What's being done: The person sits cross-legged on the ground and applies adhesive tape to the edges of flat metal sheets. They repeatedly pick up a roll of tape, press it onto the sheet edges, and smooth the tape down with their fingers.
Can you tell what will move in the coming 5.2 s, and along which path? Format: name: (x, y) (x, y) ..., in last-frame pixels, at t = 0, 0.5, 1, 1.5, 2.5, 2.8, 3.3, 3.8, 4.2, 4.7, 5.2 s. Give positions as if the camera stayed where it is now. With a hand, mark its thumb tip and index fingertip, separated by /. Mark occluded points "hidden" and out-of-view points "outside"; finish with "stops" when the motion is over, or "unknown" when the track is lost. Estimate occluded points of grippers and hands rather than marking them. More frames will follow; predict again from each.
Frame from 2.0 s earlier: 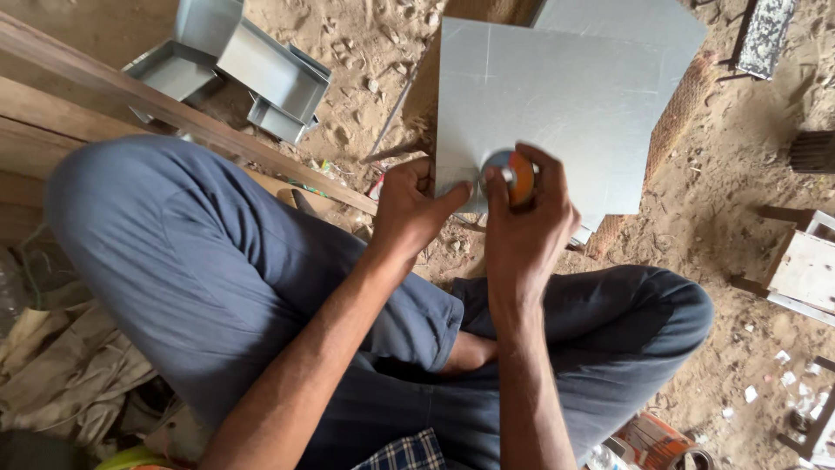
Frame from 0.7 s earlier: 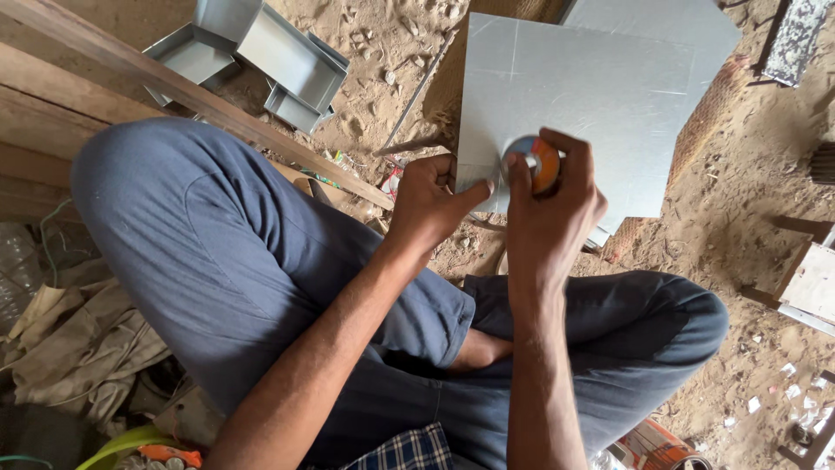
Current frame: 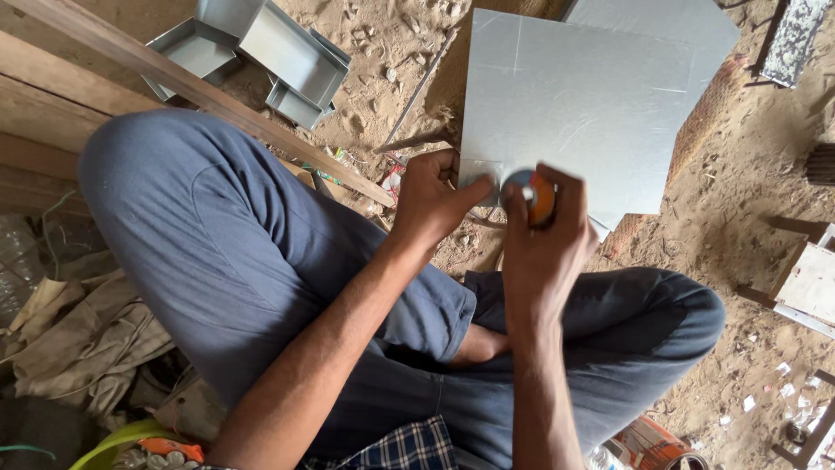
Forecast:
orange and blue disc: (527, 197) (528, 202) (543, 207) (537, 171) (523, 192) (526, 153) (524, 162) (525, 172) (524, 230) (545, 222) (511, 231)
flat metal sheet: (574, 117) (577, 117) (583, 114) (586, 115) (572, 115) (570, 118) (569, 123) (569, 122) (568, 120) (580, 137) (555, 184)
small square metal piece: (480, 181) (481, 181) (484, 178) (489, 180) (479, 178) (477, 180) (478, 184) (478, 183) (478, 180) (475, 178) (452, 162)
left hand: (493, 181)/(489, 174) (494, 182)/(488, 179) (497, 181)/(493, 171) (499, 181)/(496, 172) (493, 178)/(490, 172) (491, 181)/(489, 171) (490, 183)/(487, 175) (491, 183)/(486, 180) (487, 185)/(483, 180) (486, 181)/(481, 177) (463, 173)/(460, 165)
right hand: (518, 186)/(544, 171) (519, 191)/(542, 176) (541, 203)/(546, 208) (525, 166)/(531, 207) (515, 184)/(520, 221) (517, 154)/(519, 193) (517, 158)/(520, 193) (518, 166)/(519, 210) (521, 234)/(528, 250) (547, 217)/(577, 188) (510, 231)/(516, 229)

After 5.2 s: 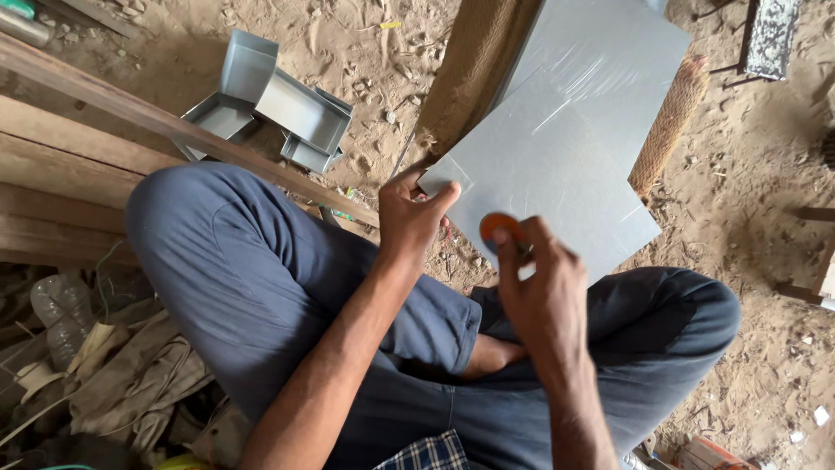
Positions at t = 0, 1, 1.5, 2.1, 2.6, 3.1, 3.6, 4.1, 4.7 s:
orange and blue disc: (502, 234) (460, 158) (463, 160) (474, 179) (473, 175) (457, 153) (502, 180) (620, 289) (644, 296)
flat metal sheet: (541, 189) (542, 191) (542, 189) (539, 185) (542, 186) (541, 192) (540, 194) (532, 205) (543, 207)
small square metal piece: (445, 179) (443, 179) (444, 179) (444, 180) (444, 178) (443, 176) (445, 182) (412, 166) (414, 158)
left hand: (456, 187)/(453, 180) (459, 188)/(452, 172) (460, 189)/(455, 176) (459, 188)/(455, 175) (456, 189)/(452, 175) (461, 187)/(456, 176) (461, 189)/(456, 179) (421, 168)/(410, 161) (424, 161)/(415, 156)
right hand: (500, 233)/(507, 232) (466, 166)/(468, 160) (465, 171)/(466, 160) (474, 185)/(476, 173) (473, 180)/(474, 169) (466, 168)/(467, 156) (506, 195)/(505, 181) (616, 284)/(614, 285) (610, 281)/(636, 295)

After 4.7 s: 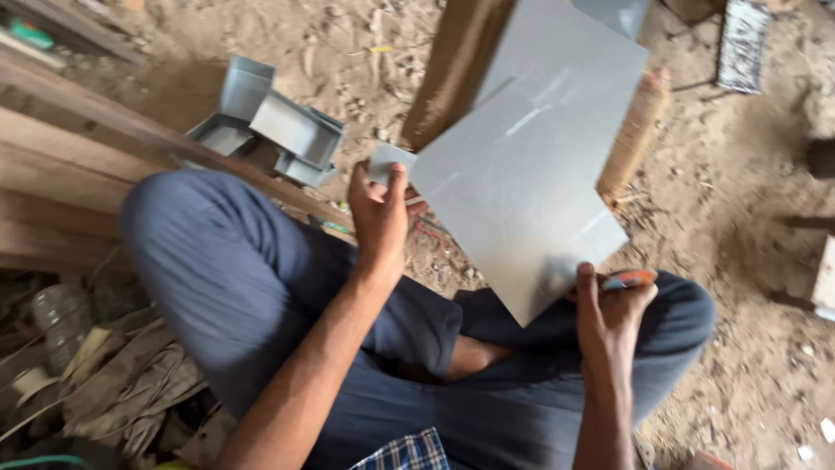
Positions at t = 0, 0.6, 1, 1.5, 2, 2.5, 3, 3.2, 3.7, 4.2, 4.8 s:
orange and blue disc: (625, 279) (798, 335) outside outside outside (665, 438) (629, 439) (616, 442) (605, 448) (724, 428) (595, 236)
flat metal sheet: (519, 202) (634, 226) outside outside outside outside outside outside outside outside hidden
scratched flat metal sheet: (569, 72) (569, 72) (569, 72) (569, 72) (569, 72) (569, 72) (569, 72) (569, 72) (569, 72) (569, 72) (538, 100)
small square metal piece: (390, 164) (390, 155) (427, 156) (421, 163) (415, 159) (419, 164) (425, 167) (423, 168) (425, 172) (425, 161) (409, 153)
left hand: (398, 166)/(391, 163) (393, 157)/(374, 144) (432, 164)/(412, 158) (421, 165)/(395, 158) (416, 162)/(391, 154) (421, 165)/(398, 159) (427, 167)/(401, 155) (425, 169)/(404, 155) (426, 169)/(417, 160) (430, 168)/(422, 135) (418, 148)/(430, 143)
right hand: (590, 268)/(618, 280) (718, 293)/(781, 289) outside outside outside (626, 448)/(671, 441) (597, 436)/(633, 436) (590, 441)/(625, 432) (585, 447)/(616, 436) (709, 390)/(715, 402) (564, 218)/(623, 193)

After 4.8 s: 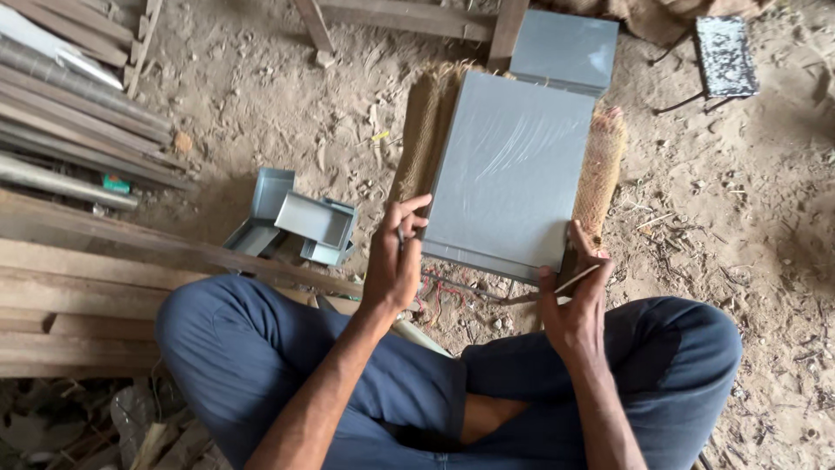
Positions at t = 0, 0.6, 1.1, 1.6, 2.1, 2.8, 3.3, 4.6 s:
orange and blue disc: (577, 278) (541, 277) (576, 280) (539, 287) (542, 279) (537, 279) (547, 266) (541, 263)
scratched flat metal sheet: (511, 170) (502, 167) (488, 195) (493, 194) (489, 199) (486, 199) (484, 185) (479, 184)
small square metal piece: (399, 238) (387, 223) (373, 229) (393, 229) (394, 232) (400, 236) (413, 252) (433, 255)
left hand: (405, 232)/(416, 226) (397, 217)/(418, 201) (387, 213)/(393, 226) (416, 229)/(407, 223) (419, 231)/(410, 225) (431, 234)/(417, 218) (409, 263)/(403, 228) (418, 252)/(416, 248)
right hand: (545, 267)/(590, 235) (503, 283)/(566, 233) (532, 280)/(581, 243) (489, 301)/(561, 238) (493, 290)/(553, 231) (491, 292)/(547, 230) (498, 280)/(549, 219) (492, 279)/(536, 216)

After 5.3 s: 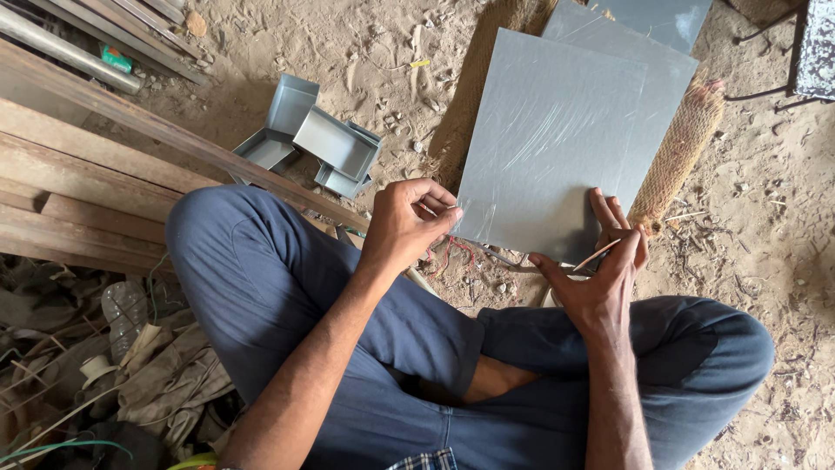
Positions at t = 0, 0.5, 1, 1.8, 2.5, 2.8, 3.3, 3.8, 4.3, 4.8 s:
orange and blue disc: (596, 255) (597, 255) (596, 254) (596, 254) (593, 254) (605, 262) (539, 264) (527, 247) (520, 223) (539, 238)
small square metal piece: (474, 221) (474, 220) (475, 218) (474, 220) (473, 219) (477, 223) (487, 228) stops
left hand: (458, 212)/(453, 208) (459, 214)/(454, 206) (460, 214)/(456, 206) (445, 194)/(454, 195) (480, 213)/(459, 190) (483, 219)/(457, 190) (494, 226)/(489, 228) (498, 224)/(490, 222) (492, 224)/(492, 219) (500, 229)/(492, 216)
right hand: (530, 260)/(603, 201) (530, 260)/(603, 198) (529, 259)/(603, 198) (532, 257)/(608, 201) (526, 261)/(606, 196) (564, 256)/(608, 239) (526, 255)/(540, 247) (518, 243)/(535, 234) (509, 218)/(526, 209) (556, 280)/(571, 271)

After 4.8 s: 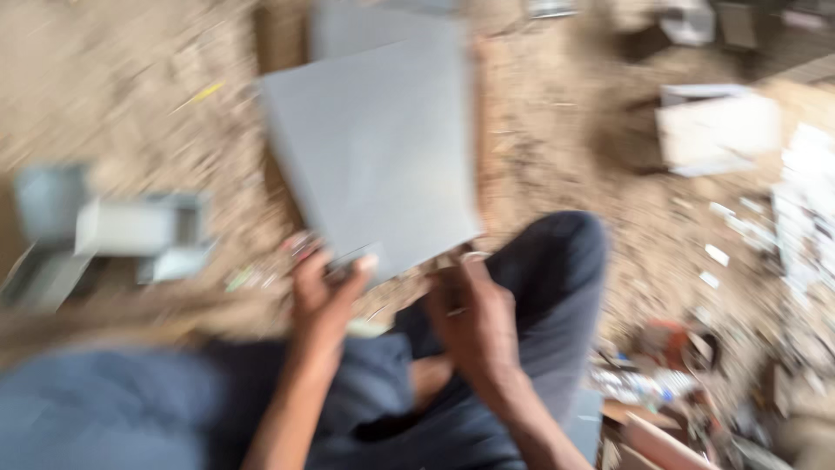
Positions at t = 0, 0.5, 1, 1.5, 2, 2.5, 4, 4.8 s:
orange and blue disc: (403, 257) (426, 264) (421, 269) (422, 270) (405, 275) (398, 270) (411, 240) (423, 278)
scratched flat metal sheet: (372, 157) (379, 158) (378, 157) (387, 156) (379, 159) (371, 160) (388, 162) (394, 152)
small square metal piece: (357, 265) (373, 266) (374, 266) (379, 263) (361, 265) (359, 264) (369, 268) (382, 254)
left hand: (367, 261)/(354, 250) (370, 261)/(366, 254) (371, 261)/(367, 258) (374, 258)/(371, 252) (366, 260)/(363, 257) (365, 258)/(359, 251) (376, 262)/(373, 247) (383, 252)/(377, 252)
right hand: (437, 284)/(445, 269) (417, 267)/(432, 290) (418, 275)/(431, 292) (415, 275)/(431, 292) (396, 278)/(402, 278) (384, 266)/(406, 281) (408, 248)/(422, 264) (418, 295)/(423, 282)

